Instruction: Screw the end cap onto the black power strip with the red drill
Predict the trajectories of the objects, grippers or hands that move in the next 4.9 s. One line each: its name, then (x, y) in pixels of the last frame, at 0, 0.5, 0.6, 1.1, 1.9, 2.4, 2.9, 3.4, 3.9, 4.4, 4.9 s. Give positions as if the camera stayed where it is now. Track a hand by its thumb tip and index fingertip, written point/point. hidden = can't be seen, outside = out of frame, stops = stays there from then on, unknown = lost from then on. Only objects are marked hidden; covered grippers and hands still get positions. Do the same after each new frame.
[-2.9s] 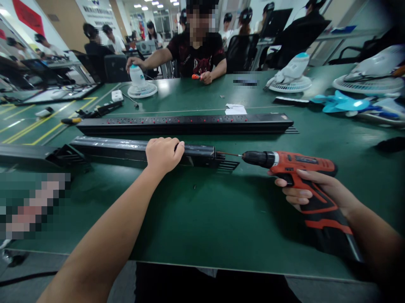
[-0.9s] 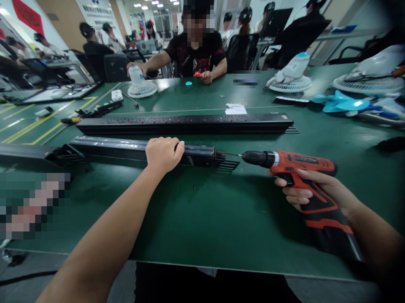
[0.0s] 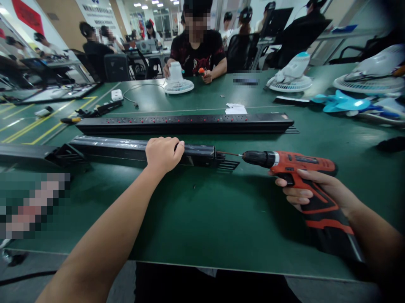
right hand: (293, 171)/(284, 179) (293, 171)/(278, 174) (293, 172)/(277, 175) (292, 171)/(276, 175) (294, 173)/(285, 181) (296, 174)/(281, 179) (297, 177)/(282, 180) (298, 177)/(286, 182) stops

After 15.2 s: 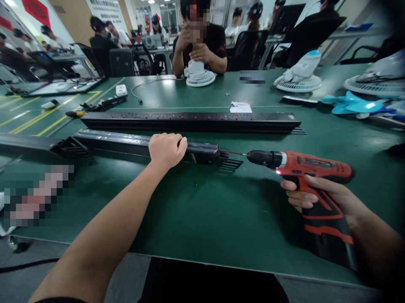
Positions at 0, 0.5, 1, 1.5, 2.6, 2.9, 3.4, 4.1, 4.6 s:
right hand: (300, 177)/(294, 185) (302, 176)/(291, 185) (305, 177)/(296, 187) (305, 177)/(292, 188) (306, 177)/(300, 189) (304, 175)/(294, 187) (305, 178)/(292, 186) (308, 177)/(295, 180) (307, 174)/(294, 177)

